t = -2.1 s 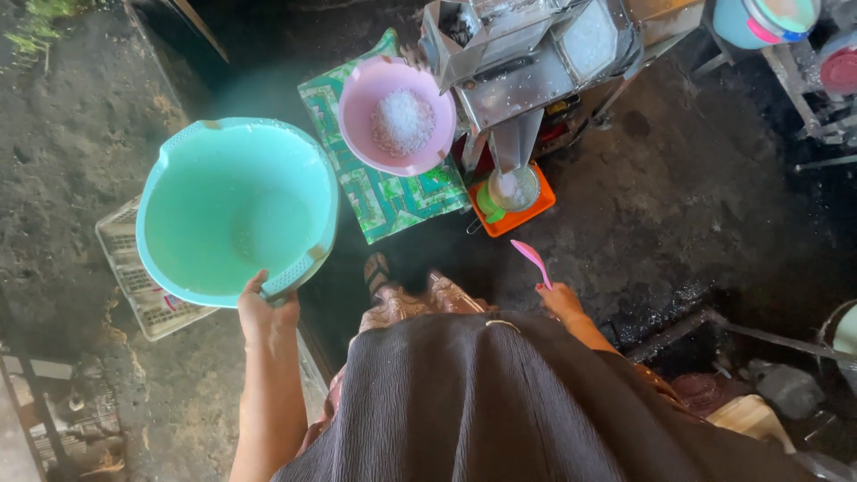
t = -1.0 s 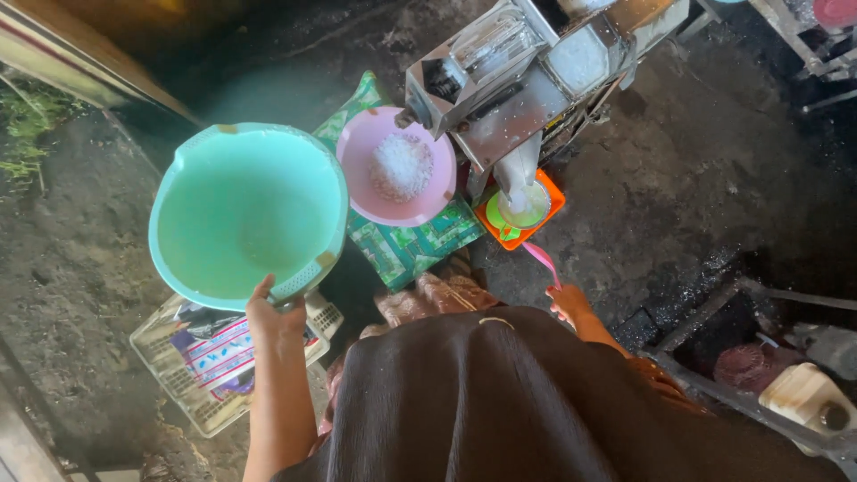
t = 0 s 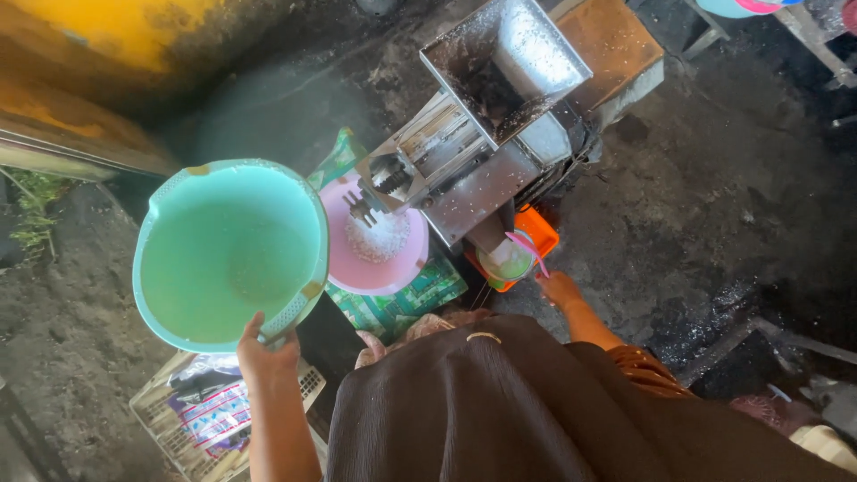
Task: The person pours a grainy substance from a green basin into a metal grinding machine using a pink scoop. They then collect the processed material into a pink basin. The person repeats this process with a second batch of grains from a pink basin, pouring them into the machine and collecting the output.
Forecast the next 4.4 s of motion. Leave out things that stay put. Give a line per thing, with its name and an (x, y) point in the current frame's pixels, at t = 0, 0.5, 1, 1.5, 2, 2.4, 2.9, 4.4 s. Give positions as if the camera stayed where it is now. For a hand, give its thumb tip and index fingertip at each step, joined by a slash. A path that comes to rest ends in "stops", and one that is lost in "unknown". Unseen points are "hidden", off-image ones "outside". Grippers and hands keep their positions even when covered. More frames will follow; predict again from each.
mint green basin: (230, 256) (222, 262) (159, 341) (141, 409) (138, 423) (155, 405) (165, 376) (275, 379)
pink plastic scoop: (530, 250) (527, 259) (509, 271) (495, 320) (501, 336) (524, 351) (530, 347) (510, 262)
left hand: (253, 308)/(265, 331) (248, 318)/(253, 335) (197, 390)/(211, 401) (176, 454)/(195, 457) (171, 475)/(184, 479) (182, 459)/(191, 464) (189, 434)/(201, 441) (293, 437)/(303, 450)
right hand: (533, 275)/(538, 287) (529, 282)/(535, 294) (512, 297)/(519, 306) (500, 346)/(507, 351) (502, 365)/(508, 367) (521, 382)/(524, 381) (527, 379)/(530, 380) (519, 289)/(515, 267)

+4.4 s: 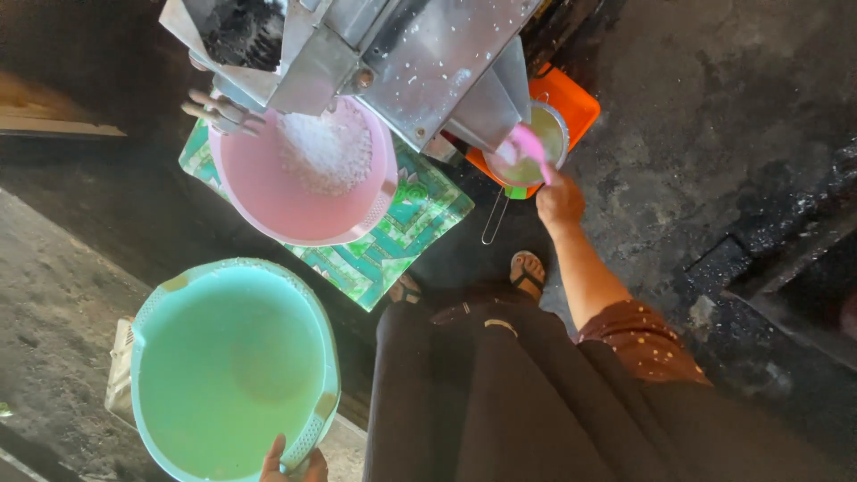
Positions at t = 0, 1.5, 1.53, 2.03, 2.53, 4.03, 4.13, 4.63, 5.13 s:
mint green basin: (236, 371) (221, 348) (219, 350) (151, 359) (120, 295) (305, 158) (341, 195) stops
pink basin: (304, 167) (304, 167) (304, 167) (304, 167) (304, 167) (644, 291) (683, 292) outside outside
pink plastic scoop: (534, 151) (587, 131) (592, 116) outside outside (751, 350) (782, 345) outside outside
left hand: (276, 437)/(292, 449) (266, 416)/(266, 412) (262, 418)/(264, 412) (189, 442)/(198, 427) (150, 374)/(144, 373) (290, 218)/(267, 251) (275, 227)/(263, 244) (680, 58)/(668, 57) outside
right hand: (552, 191)/(543, 157) (632, 183)/(608, 150) (642, 173)/(616, 134) outside outside (673, 389)/(669, 349) (684, 379)/(687, 345) outside outside

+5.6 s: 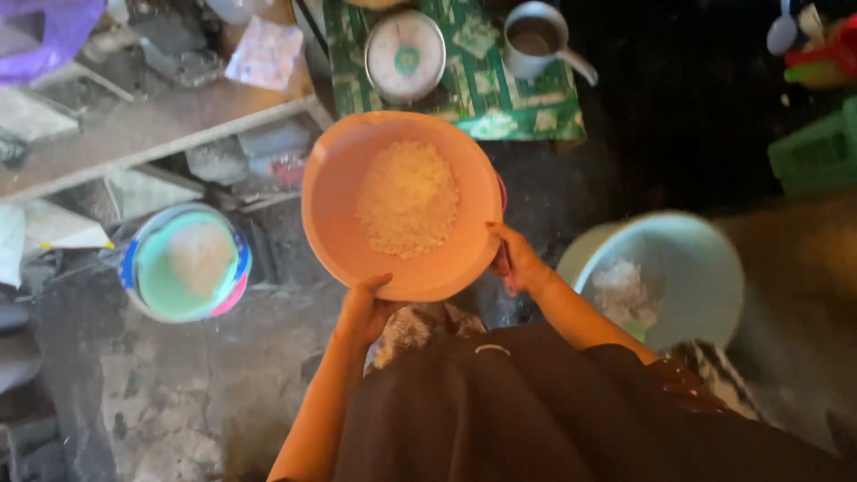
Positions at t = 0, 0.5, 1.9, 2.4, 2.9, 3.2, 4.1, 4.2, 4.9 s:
pink basin: (403, 206) (453, 112) (455, 120) (410, 207) (270, 401) (228, 479) outside outside outside
pink plastic scoop: (503, 214) (580, 78) outside (550, 30) (303, 228) (129, 412) outside outside outside
gray mug with handle: (537, 40) (537, 40) outside hidden hidden hidden hidden hidden hidden
left hand: (390, 268)/(385, 265) (430, 149)/(411, 161) (479, 190)/(465, 194) (461, 263)/(460, 259) (336, 407)/(338, 422) (296, 468)/(308, 463) outside outside outside
right hand: (484, 227)/(485, 239) (554, 93)/(559, 104) (528, 19)/(546, 18) (537, 101)/(496, 78) (301, 242)/(298, 244) (151, 412)/(174, 405) outside outside outside

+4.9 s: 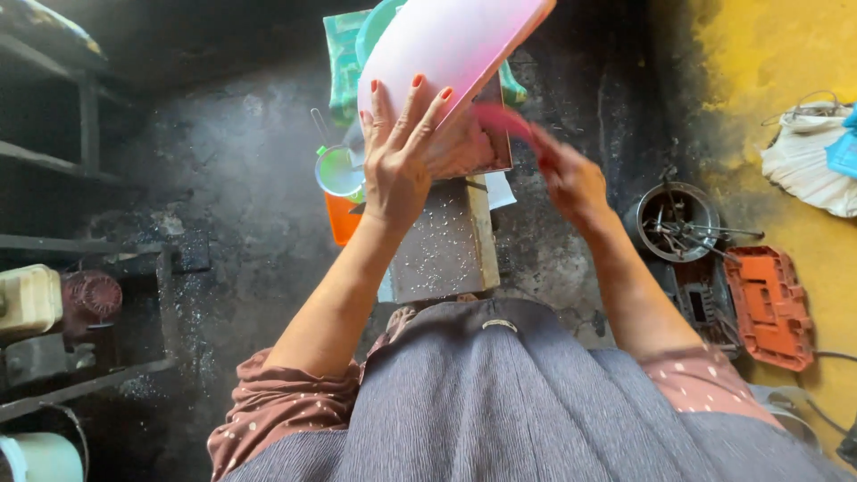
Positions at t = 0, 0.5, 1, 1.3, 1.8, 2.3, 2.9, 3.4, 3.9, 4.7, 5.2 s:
pink basin: (449, 60) (400, 66) (429, 75) (449, 70) (447, 80) (292, 136) (192, 320) (206, 347) (225, 321) (211, 345) (157, 386)
pink plastic scoop: (512, 125) hidden hidden hidden hidden (468, 161) (457, 126) (476, 133) (461, 113) (453, 122) (437, 136)
left hand: (401, 146)/(438, 96) (297, 107)/(300, 51) (323, 107)/(339, 65) (355, 110)/(373, 90) (358, 125)/(381, 108) (279, 181)/(252, 177) (229, 384)/(237, 371) (240, 413)/(239, 392) (254, 392)/(248, 373) (247, 403)/(253, 394) (224, 432)/(219, 428)
right hand: (547, 156)/(540, 123) (492, 53)/(466, 16) (474, 49)/(443, 26) (483, 76)/(471, 69) (507, 106)/(504, 114) (488, 167)/(474, 162) (462, 124)/(480, 142) (501, 140)/(495, 144) (491, 121)/(481, 121) (480, 130)/(481, 133) (465, 143)/(461, 131)

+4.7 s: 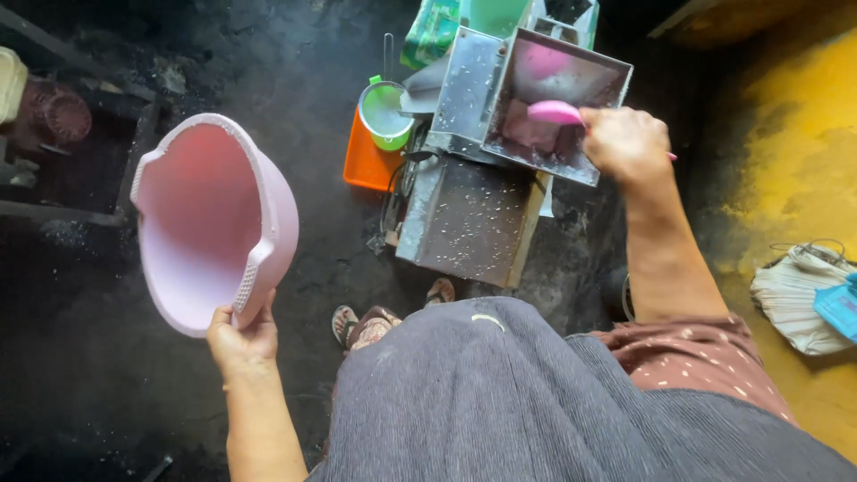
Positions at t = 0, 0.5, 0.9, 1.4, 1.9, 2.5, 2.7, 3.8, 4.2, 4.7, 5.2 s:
pink basin: (214, 225) (136, 242) (108, 268) (36, 273) outside (8, 250) (49, 169) outside outside outside outside
pink plastic scoop: (568, 115) (543, 121) (552, 140) (439, 179) (424, 203) (421, 206) (421, 208) (456, 220) (401, 244) (398, 336) (538, 248)
left hand: (232, 301)/(237, 294) (192, 321)/(186, 314) (150, 335)/(146, 328) (73, 345)/(83, 335) (39, 380)/(50, 369) (47, 310)/(59, 304) (68, 235)/(81, 233) (8, 66)/(30, 73) outside (36, 29)/(57, 34) outside/(95, 8)
right hand: (594, 136)/(586, 139) (571, 142)/(568, 128) (564, 180)/(564, 170) (448, 213)/(450, 201) (439, 218)/(441, 198) (438, 218)/(441, 197) (439, 219)/(442, 197) (446, 234)/(458, 229) (387, 258)/(390, 260) (373, 337)/(369, 333) (499, 261)/(514, 254)

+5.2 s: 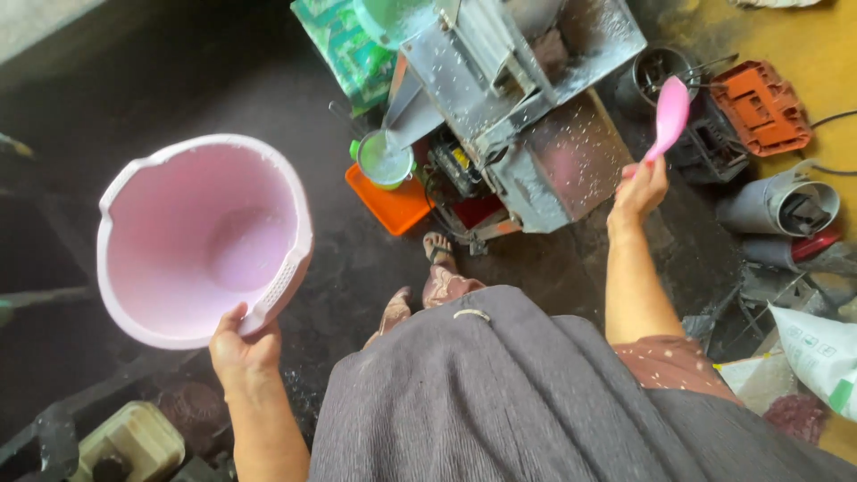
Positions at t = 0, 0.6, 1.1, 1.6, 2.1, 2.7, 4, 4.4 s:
pink basin: (205, 241) (246, 158) (253, 151) (249, 177) (216, 248) (219, 297) (311, 392) (321, 396)
pink plastic scoop: (667, 123) (589, 36) (585, 40) (557, 51) (592, 75) (622, 288) (662, 333) (630, 312)
left hand: (242, 303)/(241, 301) (285, 227)/(270, 233) (293, 219)/(277, 221) (287, 245)/(275, 247) (264, 311)/(255, 307) (256, 366)/(254, 355) (353, 450)/(349, 435) (364, 456)/(360, 440)
right hand: (648, 159)/(648, 145) (608, 42)/(592, 33) (599, 35)/(602, 45) (584, 45)/(582, 54) (614, 107)/(605, 94) (615, 298)/(610, 292) (656, 349)/(652, 343) (633, 329)/(626, 322)

